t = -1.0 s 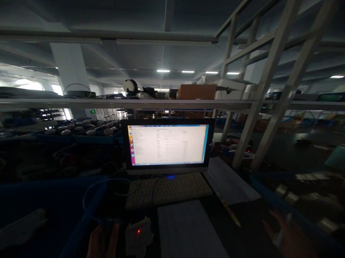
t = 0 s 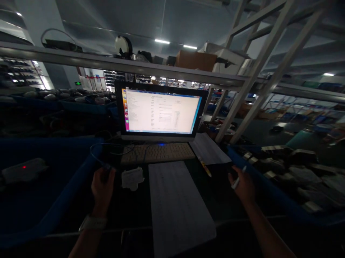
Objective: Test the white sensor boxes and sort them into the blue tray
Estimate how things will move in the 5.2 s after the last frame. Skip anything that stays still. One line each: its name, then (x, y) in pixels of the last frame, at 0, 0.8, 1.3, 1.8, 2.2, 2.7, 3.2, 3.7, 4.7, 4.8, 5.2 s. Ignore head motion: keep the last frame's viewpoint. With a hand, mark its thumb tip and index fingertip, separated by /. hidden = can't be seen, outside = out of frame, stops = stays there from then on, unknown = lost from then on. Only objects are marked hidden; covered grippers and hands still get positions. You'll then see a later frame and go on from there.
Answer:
white pen: (239, 178) (220, 174) stops
right hand: (228, 173)/(230, 167) (215, 166)/(215, 166) (214, 165)/(217, 168) (213, 165)/(216, 168) (214, 165)/(217, 168) (213, 165)/(217, 168) (212, 165)/(216, 168) (213, 165)/(216, 168) (213, 165)/(215, 167) (213, 165)/(214, 167) (211, 165)/(212, 165)

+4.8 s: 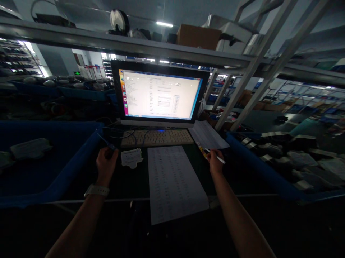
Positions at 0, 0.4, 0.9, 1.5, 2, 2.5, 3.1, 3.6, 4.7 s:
white pen: (216, 156) (216, 157) (215, 156) (219, 156) (213, 151) (195, 149) (201, 150) (200, 149) (192, 149)
right hand: (210, 149)/(211, 151) (209, 149)/(209, 150) (206, 148)/(208, 148) (212, 149)/(212, 148) (202, 147)/(201, 147) (184, 150)/(186, 153) (191, 147)/(193, 151) (190, 148)/(192, 151) (182, 152)/(185, 154)

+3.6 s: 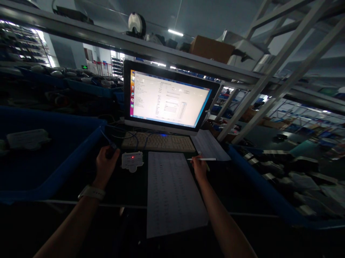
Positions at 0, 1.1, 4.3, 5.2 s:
white sensor box: hidden hidden (246, 145) (132, 168)
white pen: (203, 159) (195, 158) (267, 151) (159, 166)
left hand: (119, 150)/(113, 149) (119, 150)/(113, 149) (121, 181)/(125, 172) (121, 184)/(122, 172)
right hand: (192, 156)/(194, 160) (185, 159)/(186, 162) (248, 154)/(253, 145) (148, 169)/(149, 164)

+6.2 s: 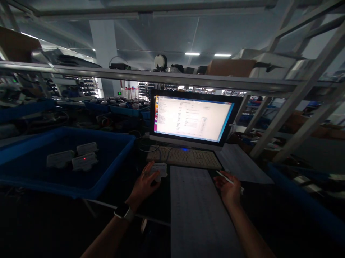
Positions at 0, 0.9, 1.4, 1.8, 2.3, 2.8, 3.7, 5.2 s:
white pen: (229, 181) (216, 167) (222, 171) (217, 163) (223, 170) (217, 171) (225, 165) (228, 170)
right hand: (232, 174)/(221, 173) (242, 176)/(223, 168) (244, 174)/(225, 167) (243, 175)/(225, 167) (244, 175)/(226, 168) (244, 175)/(223, 167) (243, 176)/(223, 167) (238, 178)/(222, 168)

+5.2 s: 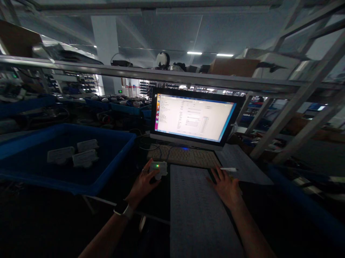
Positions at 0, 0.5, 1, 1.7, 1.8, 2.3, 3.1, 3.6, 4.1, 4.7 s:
white pen: (229, 169) (230, 178) (228, 178) (228, 178) (227, 177) (228, 177) (266, 188) (284, 204) stops
left hand: (157, 179)/(159, 170) (154, 172)/(149, 162) (145, 161)/(139, 167) (154, 164)/(152, 159) (154, 164)/(152, 159) (153, 165)/(152, 161) (151, 167)/(149, 164) (153, 167)/(151, 163) stops
right hand: (239, 178)/(222, 168) (234, 175)/(227, 172) (232, 175)/(227, 173) (230, 174)/(225, 172) (230, 173)/(225, 172) (230, 173)/(226, 172) (255, 178)/(258, 176) (266, 201)/(269, 195) stops

